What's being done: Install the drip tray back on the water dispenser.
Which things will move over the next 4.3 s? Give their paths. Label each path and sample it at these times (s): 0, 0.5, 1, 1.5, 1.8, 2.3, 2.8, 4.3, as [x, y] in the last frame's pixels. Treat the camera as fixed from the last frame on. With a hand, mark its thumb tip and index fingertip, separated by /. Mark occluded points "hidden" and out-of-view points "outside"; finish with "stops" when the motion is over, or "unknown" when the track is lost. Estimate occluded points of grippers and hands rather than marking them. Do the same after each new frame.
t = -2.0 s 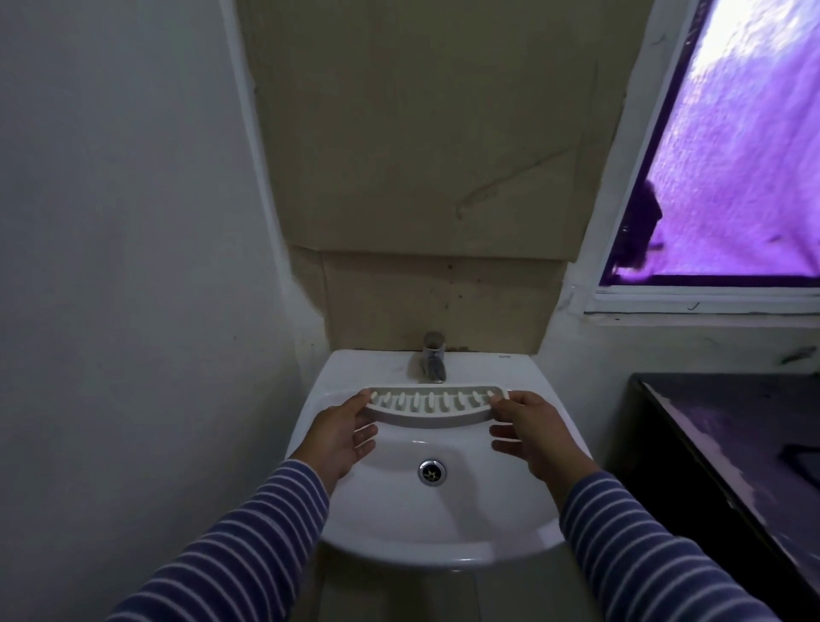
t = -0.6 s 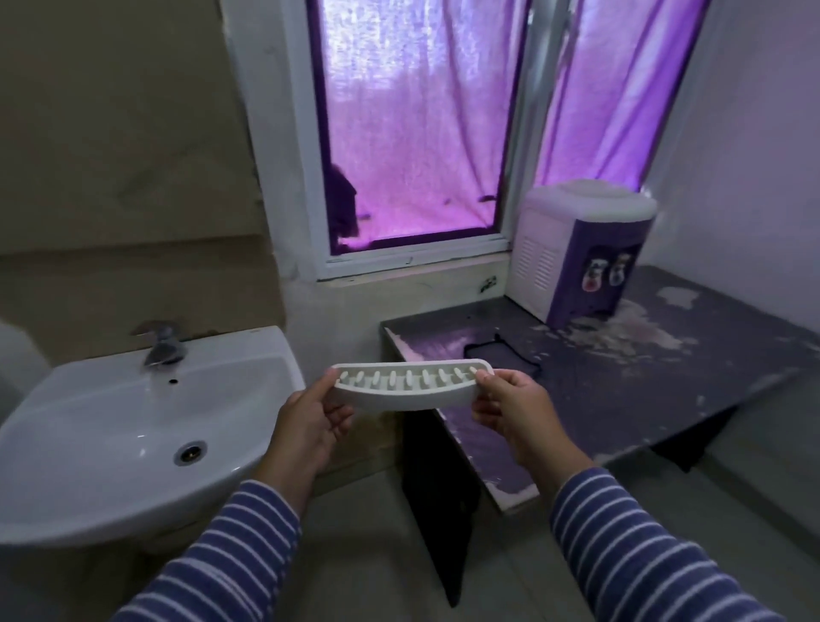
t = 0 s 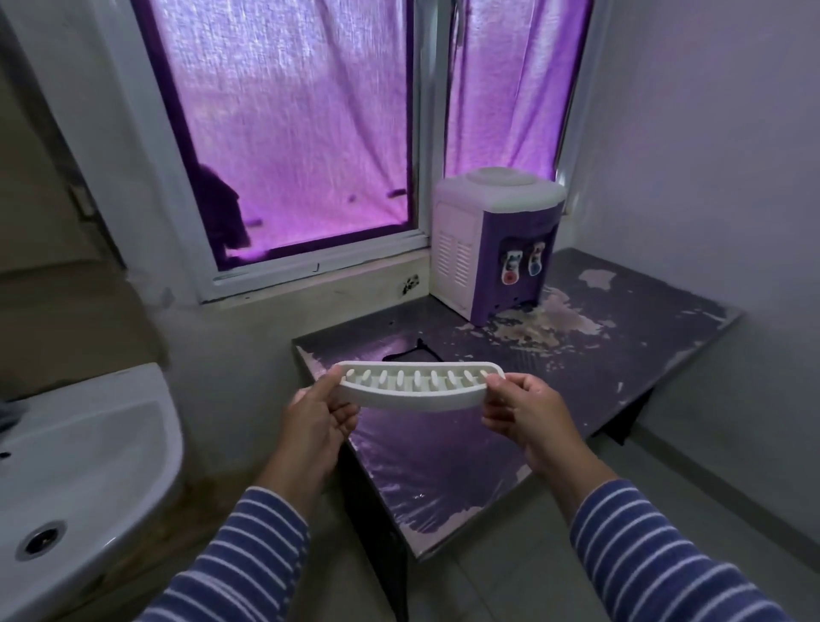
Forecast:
white slotted drip tray: [418, 383] [488, 330] [553, 306] [565, 292] [559, 286] [547, 286] [534, 303] [518, 314]
left hand: [344, 365]/[345, 375] [429, 316]/[430, 324] [503, 300]/[504, 308] [526, 288]/[519, 299] [523, 286]/[520, 294] [518, 290]/[515, 299] [507, 312]/[498, 323] [499, 320]/[500, 325]
right hand: [487, 376]/[487, 381] [542, 324]/[544, 329] [598, 294]/[597, 298] [600, 280]/[597, 282] [590, 274]/[588, 276] [571, 274]/[569, 274] [554, 290]/[552, 291] [539, 309]/[536, 312]

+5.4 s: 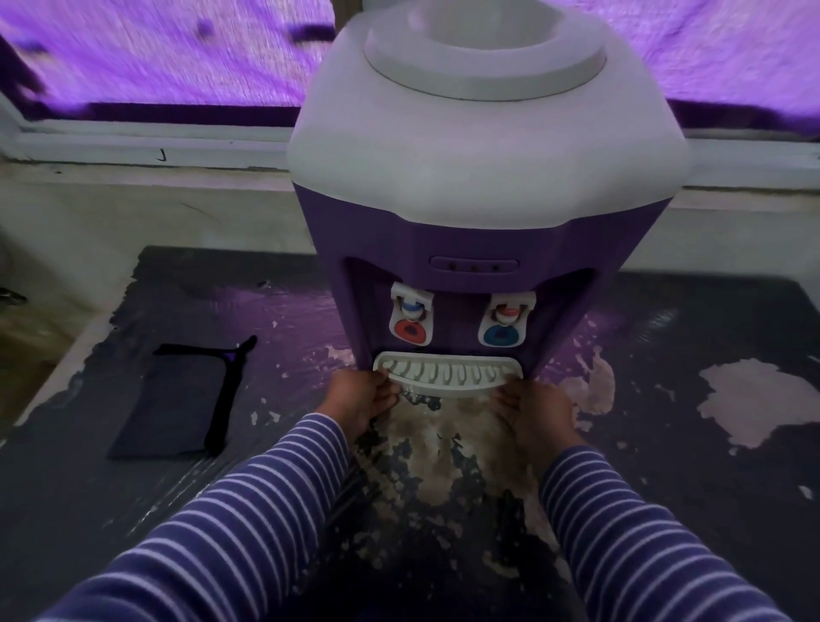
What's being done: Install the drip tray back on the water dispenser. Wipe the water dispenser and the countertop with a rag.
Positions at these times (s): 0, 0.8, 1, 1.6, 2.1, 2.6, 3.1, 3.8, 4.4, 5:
dark rag with black trim: [181, 400] [181, 400] [181, 400] [184, 392] [204, 375] [397, 441] [472, 431] [476, 404] [470, 406] [447, 413]
left hand: [385, 375]/[390, 374] [351, 413]/[349, 406] [286, 420]/[281, 420] [135, 430]/[122, 430] [204, 406]/[185, 410] [398, 409]/[399, 401] [388, 381]/[367, 338] [382, 372]/[375, 350] [380, 367]/[363, 347] [380, 366]/[361, 346]
right hand: [505, 382]/[501, 386] [402, 409]/[400, 408] [320, 423]/[317, 415] [162, 460]/[166, 420] [191, 427]/[215, 378] [395, 419]/[408, 397] [498, 417]/[508, 387] [483, 406]/[515, 374] [483, 405]/[514, 371] [463, 409]/[494, 375]

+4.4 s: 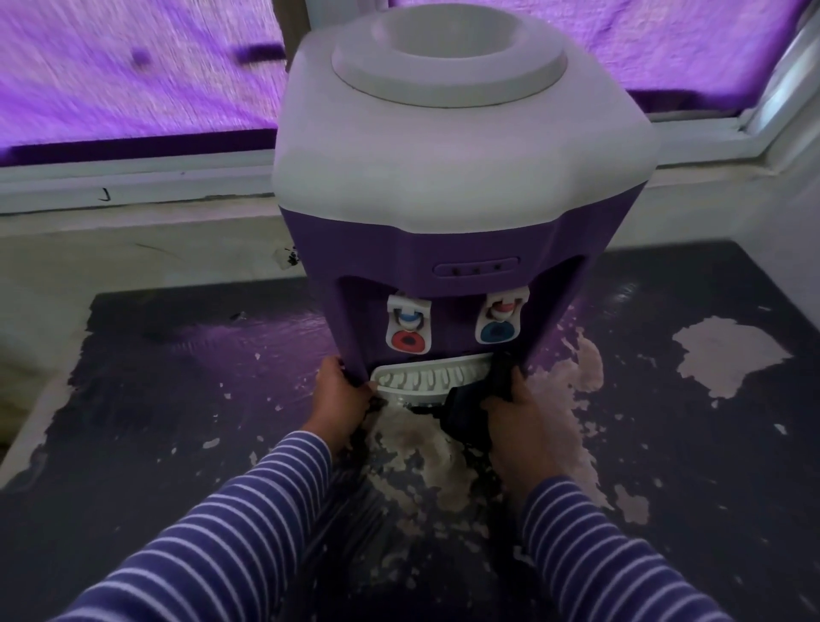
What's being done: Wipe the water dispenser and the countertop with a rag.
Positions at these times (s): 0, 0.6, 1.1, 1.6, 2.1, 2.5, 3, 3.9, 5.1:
dark rag with black trim: [471, 405] [450, 416] [432, 421] [410, 420] [400, 432] [380, 443] [407, 457] [439, 428] [444, 385]
right hand: [486, 402]/[508, 364] [468, 410]/[490, 371] [445, 413]/[471, 373] [417, 423]/[443, 381] [417, 434]/[428, 386] [378, 440]/[390, 397] [420, 439]/[415, 401] [448, 414]/[446, 376] [444, 391]/[446, 356]

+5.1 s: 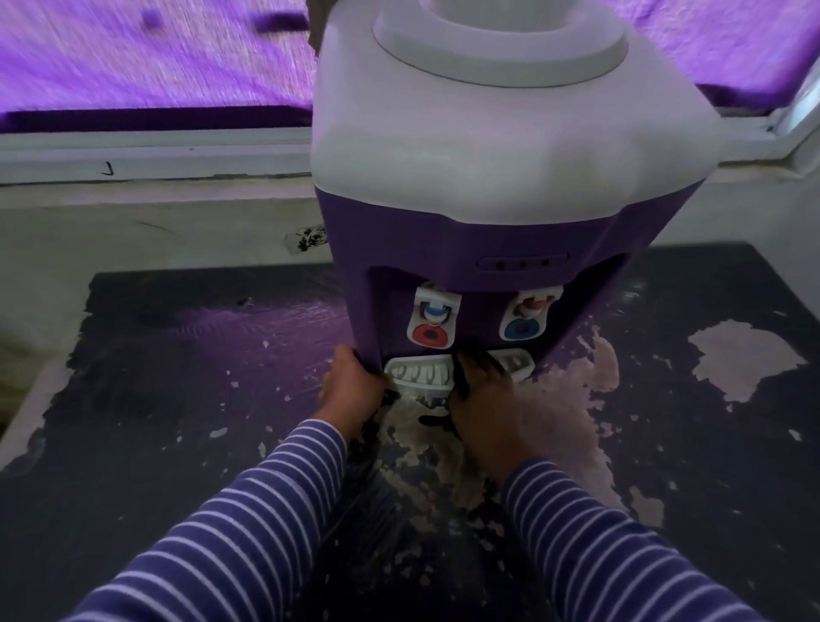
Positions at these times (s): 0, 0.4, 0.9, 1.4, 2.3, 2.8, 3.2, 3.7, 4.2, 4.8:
dark rag with black trim: [459, 380] [418, 386] [431, 380] [506, 383] [496, 402] [487, 407] [424, 432] [383, 439] [483, 419] [501, 404]
right hand: [460, 386]/[462, 351] [421, 396]/[419, 361] [443, 400]/[429, 358] [518, 395]/[525, 350] [511, 392]/[519, 368] [502, 388]/[500, 379] [437, 416]/[466, 388] [392, 427]/[403, 396] [500, 413]/[486, 397] [524, 385]/[527, 352]

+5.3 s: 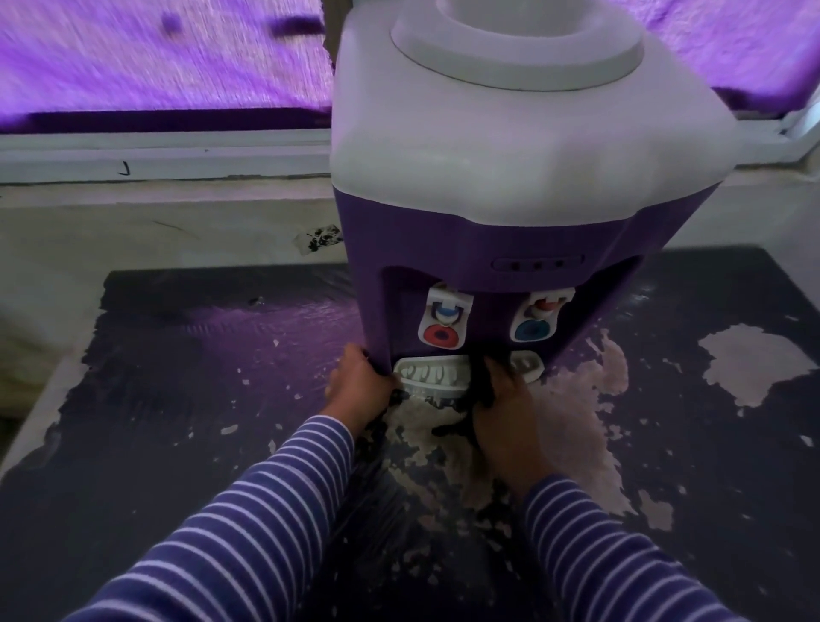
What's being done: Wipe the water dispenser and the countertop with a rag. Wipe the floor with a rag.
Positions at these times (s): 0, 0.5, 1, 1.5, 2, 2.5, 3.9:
dark rag with black trim: [471, 404] [397, 424] [501, 418] [388, 466] [324, 447] [8, 553] outside
left hand: [405, 373]/[374, 358] [405, 372]/[372, 357] [407, 373]/[376, 358] [381, 403]/[373, 394] [310, 407]/[314, 398] outside/[5, 494] outside
right hand: [482, 399]/[486, 356] [398, 435]/[384, 405] [496, 428]/[489, 394] [395, 457]/[396, 413] [334, 431]/[325, 367] [2, 575]/[26, 493] outside

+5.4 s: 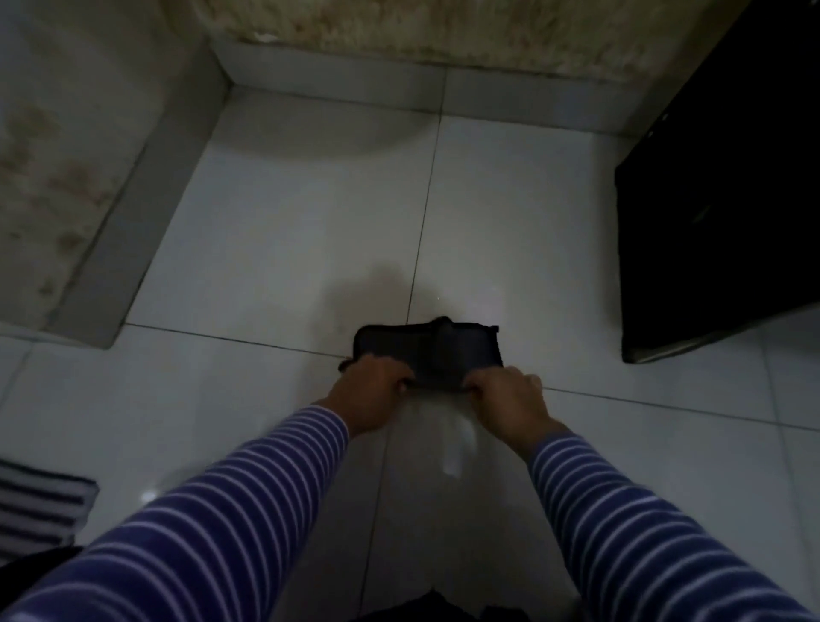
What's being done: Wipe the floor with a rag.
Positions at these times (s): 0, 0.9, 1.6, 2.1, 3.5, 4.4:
dark rag with black trim: [428, 353] [508, 434] [547, 448] [533, 461] [427, 331] [379, 269]
left hand: [397, 383]/[409, 372] [401, 392]/[376, 355] [403, 393]/[376, 355] [403, 391]/[376, 355] [373, 370]/[333, 329] [355, 368]/[301, 323]
right hand: [476, 390]/[459, 381] [466, 446]/[483, 426] [504, 439]/[527, 428] [495, 458]/[508, 446] [403, 369]/[406, 352] [331, 296]/[336, 264]

